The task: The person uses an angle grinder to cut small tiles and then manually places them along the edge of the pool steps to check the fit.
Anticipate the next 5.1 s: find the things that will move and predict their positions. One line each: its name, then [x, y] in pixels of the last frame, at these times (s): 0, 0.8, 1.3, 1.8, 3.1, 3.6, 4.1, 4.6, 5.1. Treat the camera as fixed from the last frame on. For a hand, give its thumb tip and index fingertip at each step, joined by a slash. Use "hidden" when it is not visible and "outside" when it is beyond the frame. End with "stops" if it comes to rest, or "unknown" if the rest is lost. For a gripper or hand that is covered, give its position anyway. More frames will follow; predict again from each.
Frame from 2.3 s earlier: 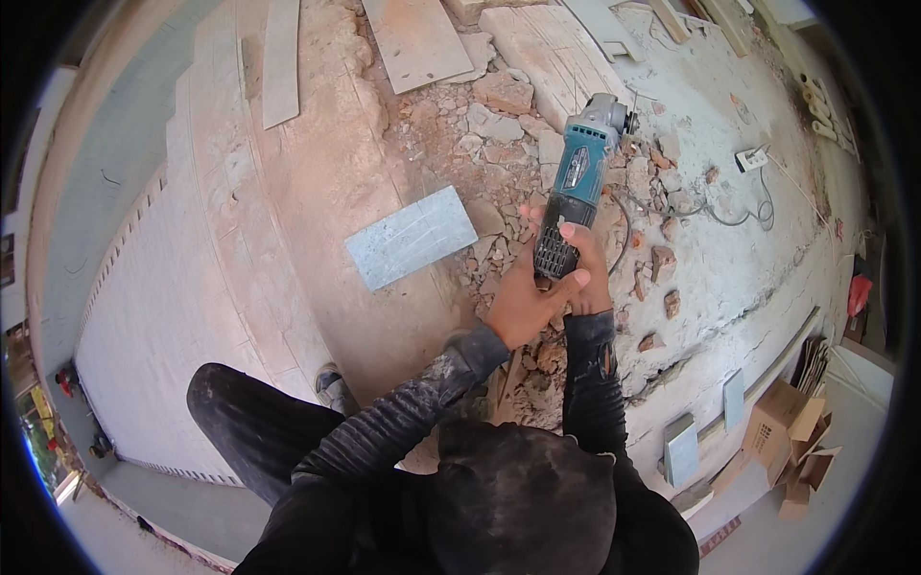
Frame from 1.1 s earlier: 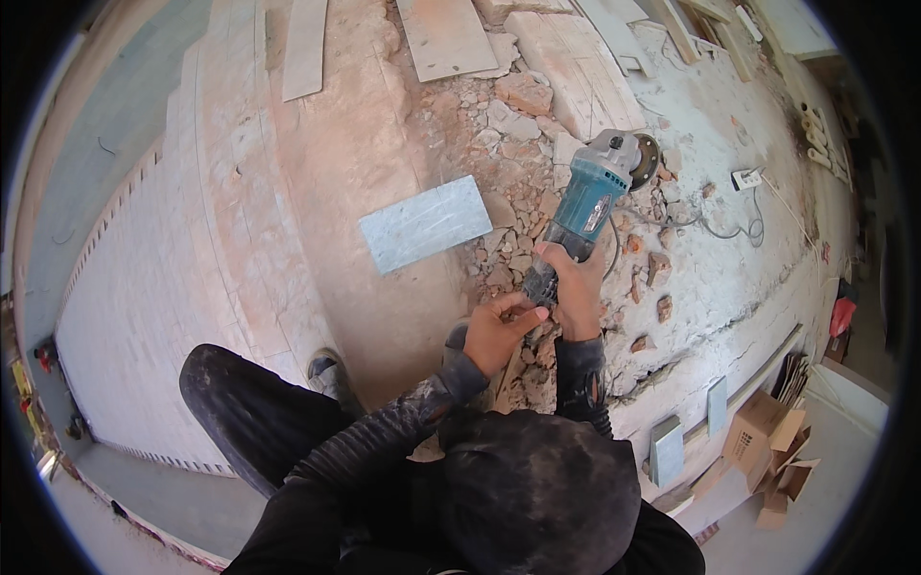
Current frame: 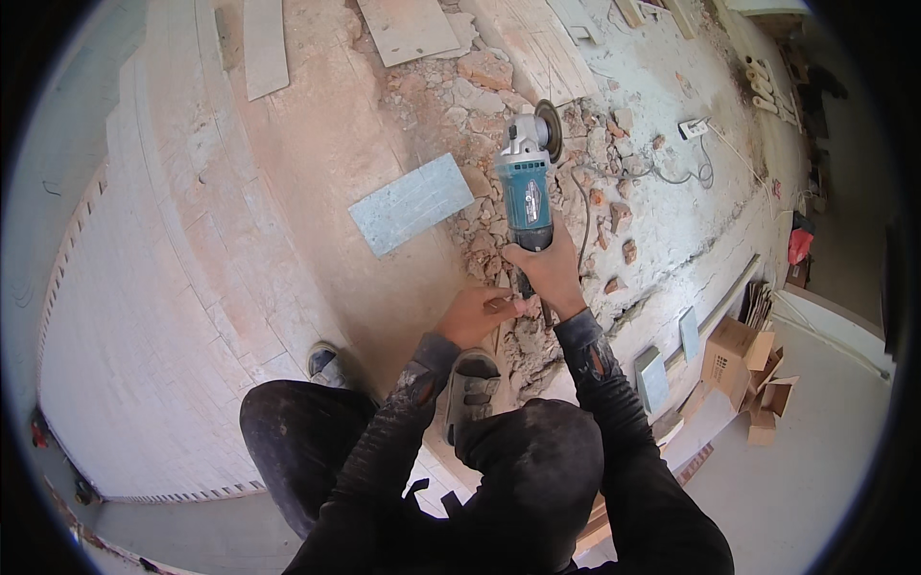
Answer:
teal angle grinder: [528, 198] [413, 209] [409, 207] [405, 201] stops
large pale blue stone tile: [410, 203] [373, 210] stops
left hand: [517, 304]/[509, 293] [378, 235]/[362, 207] [373, 233]/[359, 203] [372, 233]/[358, 201] [373, 233]/[369, 197] stops
right hand: [512, 247]/[536, 217] [420, 259]/[439, 229] [412, 256]/[439, 226] [406, 253]/[431, 221] [399, 247]/[428, 217] stops

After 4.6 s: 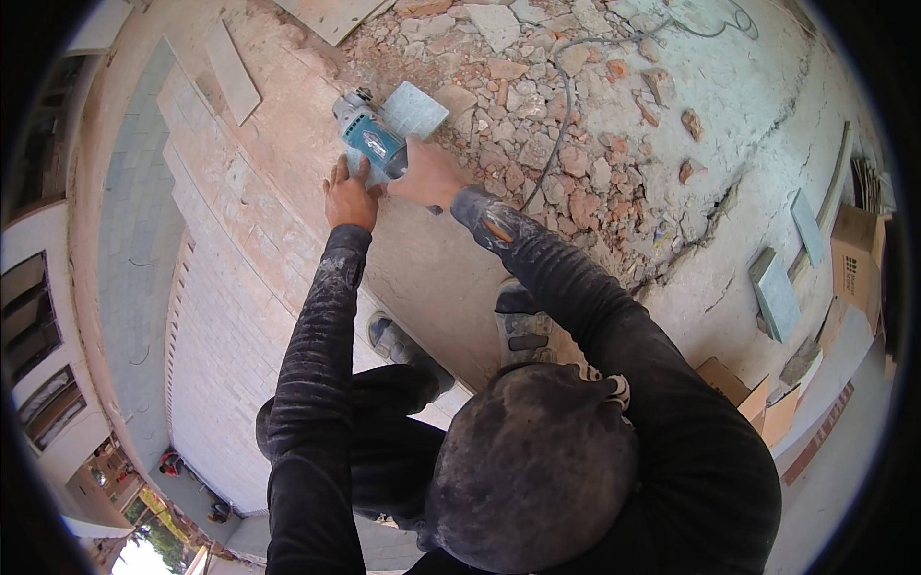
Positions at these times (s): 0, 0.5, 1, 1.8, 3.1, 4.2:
teal angle grinder: [373, 141] [374, 141] [374, 144] [377, 148] [388, 155] [401, 165]
right hand: [388, 189]/[417, 152] [388, 189]/[416, 152] [389, 190]/[419, 154] [396, 194]/[420, 158] [410, 200]/[427, 161] [427, 216]/[441, 166]

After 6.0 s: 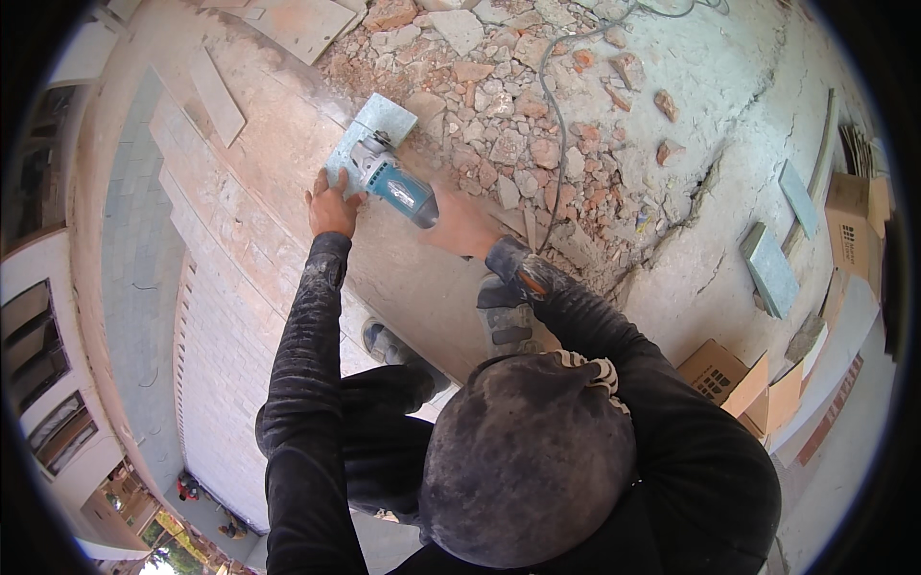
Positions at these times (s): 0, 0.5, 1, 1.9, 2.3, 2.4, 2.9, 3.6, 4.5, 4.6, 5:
teal angle grinder: [397, 187] [398, 187] [396, 186] [381, 173] [369, 167] [367, 165] [357, 156] [353, 155] [359, 160] stops
large pale blue stone tile: [347, 160] [347, 160] [346, 160] [343, 166] [342, 175] stops
right hand: [425, 232]/[438, 192] [428, 234]/[440, 192] [426, 229]/[437, 194] [411, 216]/[423, 183] [400, 208]/[410, 177] [396, 205]/[408, 173] [374, 202]/[398, 165] [370, 201]/[394, 162] [374, 201]/[398, 168] [378, 202]/[400, 169] [385, 204]/[402, 172]

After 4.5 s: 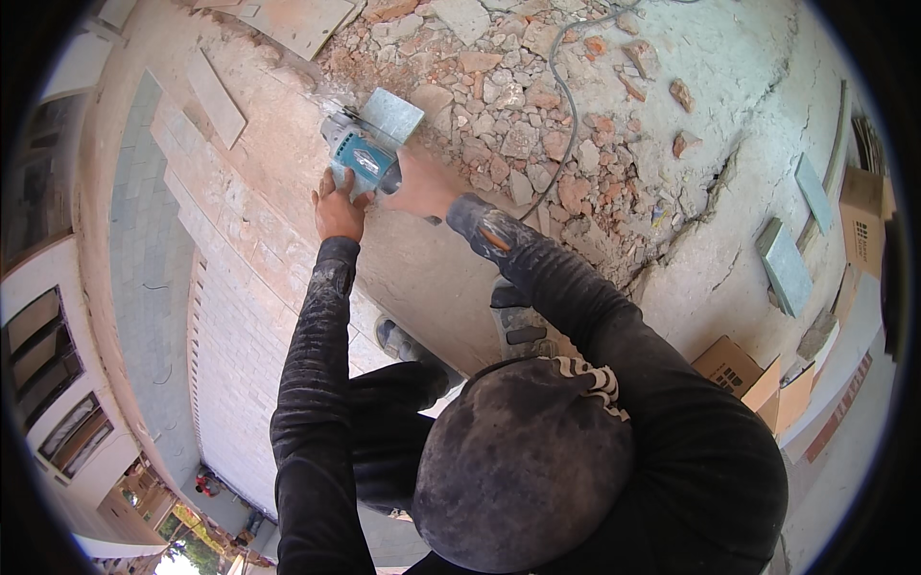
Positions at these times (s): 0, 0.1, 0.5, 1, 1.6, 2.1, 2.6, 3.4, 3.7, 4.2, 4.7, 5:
teal angle grinder: [364, 158] [365, 158] [370, 161] [369, 162] [375, 165] [375, 165] [381, 167] [385, 172] [387, 173] [391, 174] stops
right hand: [382, 200]/[405, 165] [386, 201]/[407, 165] [393, 203]/[410, 169] [396, 204]/[411, 168] [402, 207]/[416, 170] [404, 208]/[419, 172] [408, 210]/[421, 171] [413, 215]/[427, 179] [414, 216]/[427, 178] [418, 216]/[430, 179] stops

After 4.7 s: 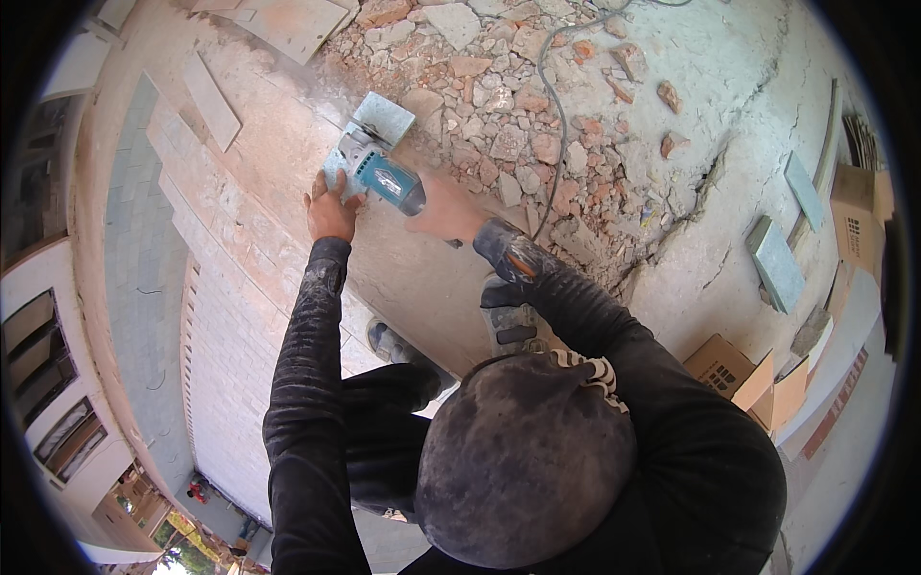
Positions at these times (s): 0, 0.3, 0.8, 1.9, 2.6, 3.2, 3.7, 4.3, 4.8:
teal angle grinder: [386, 178] [387, 179] [389, 180] [389, 179] [350, 171] [327, 167] [362, 120] outside outside
large pale blue stone tile: [341, 167] [341, 167] [343, 164] [342, 162] [370, 148] [354, 149] [354, 149] [354, 149] [325, 165]
left hand: [360, 198]/[341, 171] [361, 198]/[341, 171] [360, 198]/[341, 171] [361, 198]/[342, 172] [356, 219]/[352, 210] [383, 247]/[398, 237] [428, 212]/[419, 202] [382, 189]/[340, 139] [322, 186]/[326, 162]
right hand: [413, 220]/[425, 183] [414, 222]/[426, 184] [417, 225]/[427, 186] [416, 223]/[428, 186] [380, 216]/[393, 174] [359, 214]/[371, 163] [379, 166]/[401, 127] [418, 21]/outside outside

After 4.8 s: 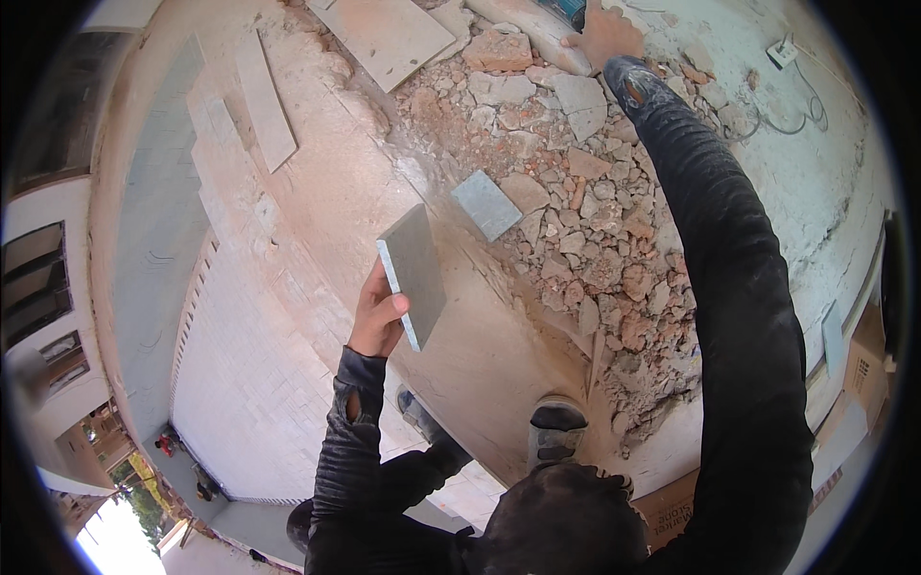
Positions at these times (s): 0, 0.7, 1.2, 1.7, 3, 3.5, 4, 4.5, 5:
large pale blue stone tile: [410, 273] [395, 280] [367, 307] [395, 302] [372, 411] [232, 493] [182, 570] outside outside
small pale blue tile offcut: [486, 204] [486, 204] [486, 204] [479, 205] [490, 342] [268, 529] outside outside outside
left hand: [403, 298]/[398, 240] [325, 295]/[418, 237] [306, 318]/[390, 253] [361, 303]/[390, 277] [368, 402]/[328, 377] [235, 514]/[207, 487] [186, 564]/[183, 546] outside/[208, 564] [245, 574]/[252, 564]
right hand: [575, 37]/outside [566, 31]/outside [571, 32]/outside [483, 196]/[494, 156] [443, 297]/[458, 310] [264, 494]/[278, 486] [172, 569]/[184, 571] outside/[194, 574] outside/[215, 570]

